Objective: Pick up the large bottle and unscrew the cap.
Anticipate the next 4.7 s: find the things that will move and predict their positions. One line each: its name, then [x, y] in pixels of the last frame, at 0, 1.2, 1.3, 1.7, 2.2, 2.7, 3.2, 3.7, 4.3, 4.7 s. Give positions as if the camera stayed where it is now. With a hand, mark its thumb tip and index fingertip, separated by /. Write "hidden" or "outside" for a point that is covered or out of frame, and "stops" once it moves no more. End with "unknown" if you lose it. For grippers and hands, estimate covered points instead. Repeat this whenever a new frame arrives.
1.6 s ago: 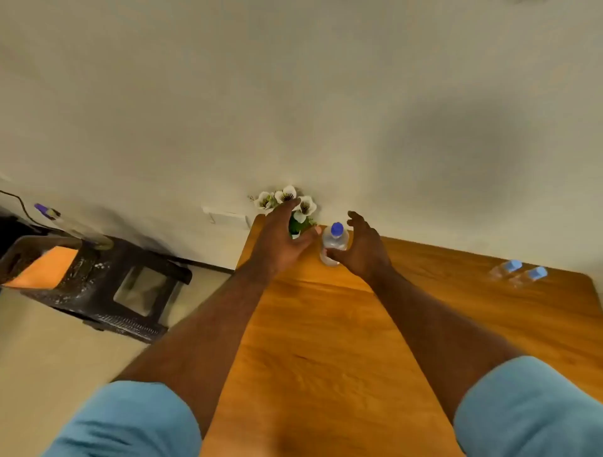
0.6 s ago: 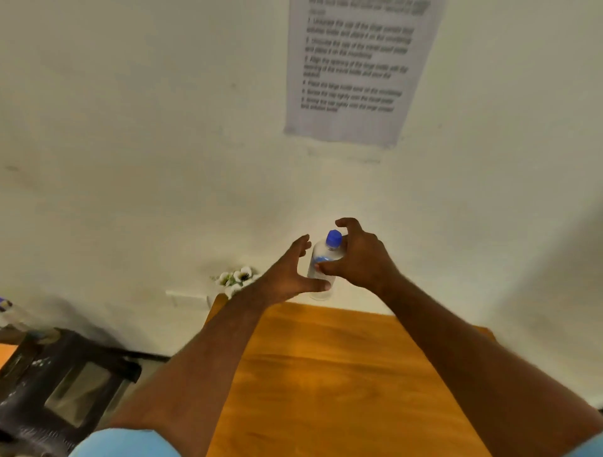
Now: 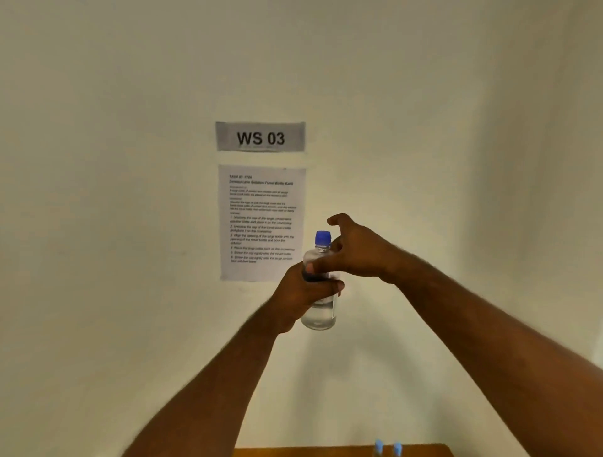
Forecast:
large clear plastic bottle: [320, 287] [336, 255] [334, 255] [330, 261] [334, 262] [327, 271] [274, 368] outside outside outside
dark blue bottle cap: [323, 238] [340, 201] [337, 202] [332, 205] [336, 206] [333, 210] [315, 323] outside outside outside
left hand: [340, 287]/[333, 267] [365, 249]/[349, 236] [364, 249]/[348, 237] [359, 252]/[343, 227] [360, 257]/[346, 241] [353, 268]/[343, 248] [297, 371]/[287, 343] outside outside outside
right hand: [306, 264]/[326, 221] [324, 189]/[337, 193] [325, 193]/[331, 193] [322, 189]/[322, 187] [335, 197]/[322, 192] [331, 219]/[325, 210] [316, 330]/[320, 317] outside outside outside

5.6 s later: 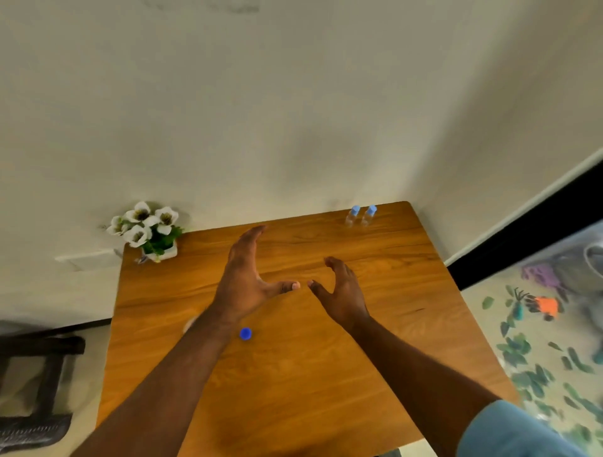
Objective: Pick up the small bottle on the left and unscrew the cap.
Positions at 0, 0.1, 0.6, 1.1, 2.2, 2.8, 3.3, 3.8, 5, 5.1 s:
small clear travel bottle: [351, 219] [351, 219] [351, 219] [346, 225] [304, 320] [302, 215] outside outside outside outside
light blue bottle cap: [355, 209] [355, 209] [355, 209] [348, 216] [304, 311] [304, 198] outside hidden hidden hidden
small clear travel bottle: [367, 219] [367, 219] [367, 219] [363, 225] [331, 315] stops
light blue bottle cap: [371, 209] [371, 209] [371, 209] [365, 216] [334, 308] stops
left hand: [300, 283]/[265, 223] [318, 266]/[287, 215] [360, 223]/[342, 207] [356, 223]/[343, 216] [313, 319]/[302, 306] [316, 224]/[300, 209] outside outside unknown
right hand: [311, 280]/[327, 258] [330, 265]/[348, 247] [373, 227]/[385, 214] [363, 226]/[365, 216] [329, 327]/[336, 294] [320, 214]/[335, 175] outside unknown

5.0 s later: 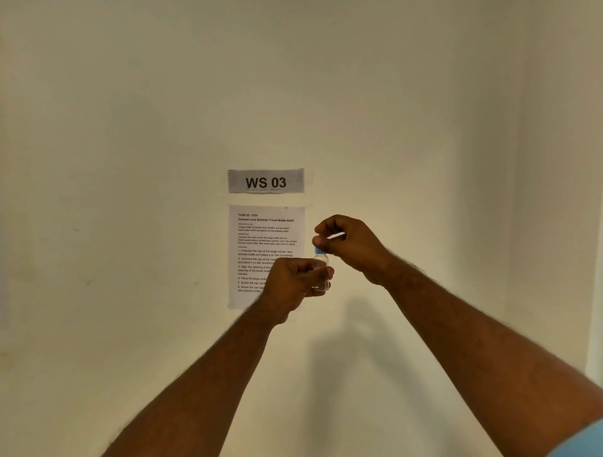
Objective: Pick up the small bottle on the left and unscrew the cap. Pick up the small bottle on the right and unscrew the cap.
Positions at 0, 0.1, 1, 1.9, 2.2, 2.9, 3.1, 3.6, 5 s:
small clear travel bottle: [320, 273] [320, 273] [311, 292] outside outside outside outside stops
light blue bottle cap: [320, 249] [320, 249] [324, 249] outside outside outside outside stops
small clear travel bottle: outside outside outside outside outside outside outside outside [330, 281]
light blue bottle cap: outside outside outside outside outside outside outside outside [333, 256]
left hand: [329, 270]/[328, 270] [329, 271]/[328, 271] [318, 297]/[315, 287] outside outside outside outside outside [342, 280]/[334, 280]
right hand: [315, 239]/[319, 231] [317, 243]/[321, 236] [325, 249]/[317, 236] outside outside outside outside outside [324, 261]/[335, 255]

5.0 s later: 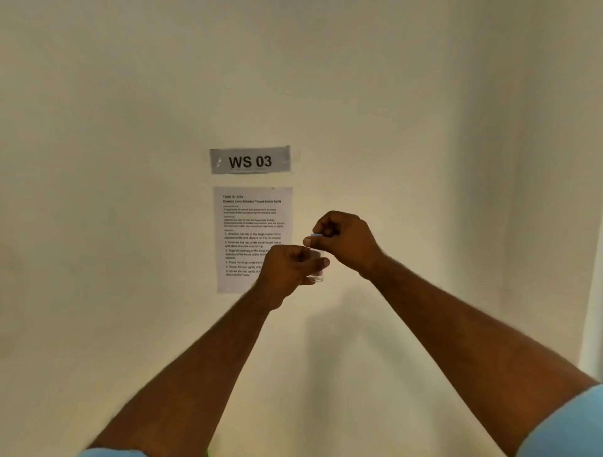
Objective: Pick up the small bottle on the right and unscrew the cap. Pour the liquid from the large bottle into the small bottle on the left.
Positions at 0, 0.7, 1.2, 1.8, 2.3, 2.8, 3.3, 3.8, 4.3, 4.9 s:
small clear travel bottle: [315, 264] [311, 251] [308, 249] [300, 252] [299, 297] outside outside outside outside outside
light blue bottle cap: [316, 238] [309, 225] [308, 221] [299, 223] [313, 235] outside outside outside stops
left hand: [325, 263]/[319, 263] [315, 243]/[318, 246] [312, 241]/[317, 245] [305, 244]/[310, 247] [306, 295]/[307, 296] outside outside outside outside outside
right hand: [306, 244]/[318, 237] [303, 214]/[308, 211] [299, 215]/[303, 203] [300, 216]/[299, 201] [313, 242]/[319, 231] outside/[348, 448] outside outside outside outside

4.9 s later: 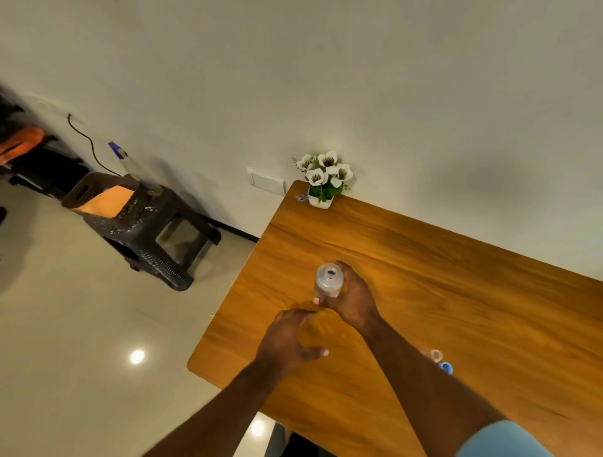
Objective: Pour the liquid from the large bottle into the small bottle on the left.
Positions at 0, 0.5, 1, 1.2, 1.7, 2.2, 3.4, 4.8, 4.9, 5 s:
large clear plastic bottle: [329, 282] [377, 272] [478, 319] [489, 321] outside outside outside outside outside outside
small clear travel bottle: hidden hidden [374, 332] [378, 316] [547, 222] outside outside outside outside outside
left hand: [329, 349]/[315, 309] [352, 344]/[348, 305] [378, 343]/[377, 322] [388, 332]/[384, 313] [557, 248]/[564, 220] outside outside outside outside outside
right hand: [313, 302]/[331, 268] [362, 277]/[385, 253] [459, 317]/[500, 298] [469, 319]/[514, 298] [595, 261]/outside outside unknown

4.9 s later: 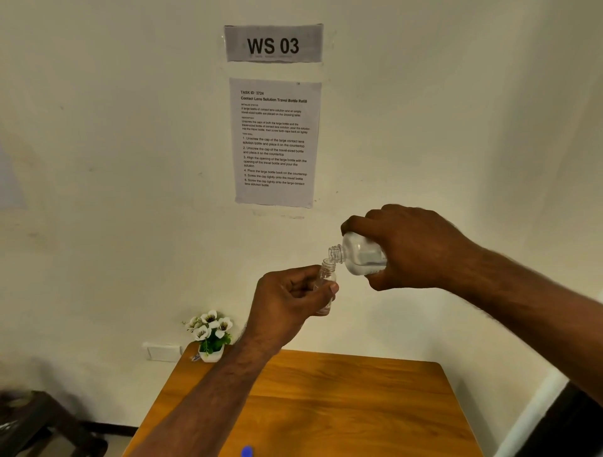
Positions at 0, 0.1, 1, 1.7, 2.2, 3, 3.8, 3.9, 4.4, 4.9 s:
large clear plastic bottle: [366, 254] [365, 254] [360, 251] [357, 250] [353, 251] [350, 250] [343, 270] [340, 276] [334, 308] [323, 363]
small clear travel bottle: [325, 287] [326, 286] [321, 283] [319, 284] [315, 284] [312, 284] [306, 292] [305, 295] [293, 308] [272, 375]
left hand: [331, 284]/[329, 269] [331, 285]/[330, 269] [325, 282]/[321, 265] [323, 283]/[320, 266] [320, 284]/[318, 266] [318, 283]/[315, 267] [313, 291]/[313, 274] [310, 294]/[312, 276] [298, 309]/[298, 288] [277, 382]/[277, 361]
right hand: [369, 279]/[344, 232] [369, 278]/[343, 232] [362, 274]/[337, 228] [361, 274]/[335, 231] [358, 276]/[332, 231] [355, 274]/[330, 229] [334, 300]/[328, 254] [328, 306]/[325, 258] [311, 330]/[321, 286] [304, 376]/[319, 333]

